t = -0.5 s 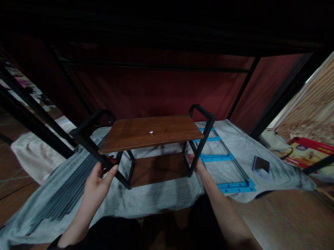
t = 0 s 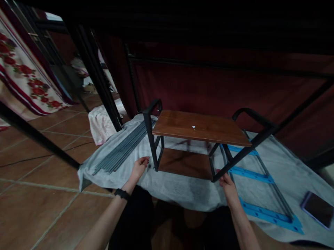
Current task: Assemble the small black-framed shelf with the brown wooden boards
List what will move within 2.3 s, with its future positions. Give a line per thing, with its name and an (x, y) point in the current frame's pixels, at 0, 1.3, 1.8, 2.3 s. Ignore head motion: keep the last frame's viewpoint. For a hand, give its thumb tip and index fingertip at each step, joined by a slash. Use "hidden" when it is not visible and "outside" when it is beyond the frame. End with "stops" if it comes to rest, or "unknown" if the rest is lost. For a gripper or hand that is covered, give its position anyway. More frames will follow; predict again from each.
left hand: (150, 159)/(150, 159) (155, 168)/(155, 171) unknown

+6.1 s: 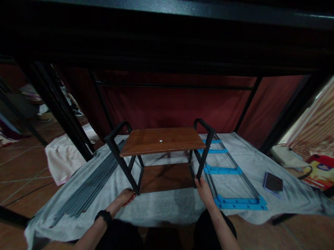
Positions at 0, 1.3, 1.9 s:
left hand: (138, 190)/(133, 196) (105, 129)/(124, 129) (109, 130)/(124, 129)
right hand: (196, 180)/(194, 176) (195, 127)/(197, 131) (198, 124)/(197, 128)

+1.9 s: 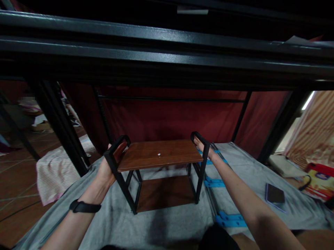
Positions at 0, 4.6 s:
left hand: (110, 145)/(125, 144) (126, 145)/(126, 145)

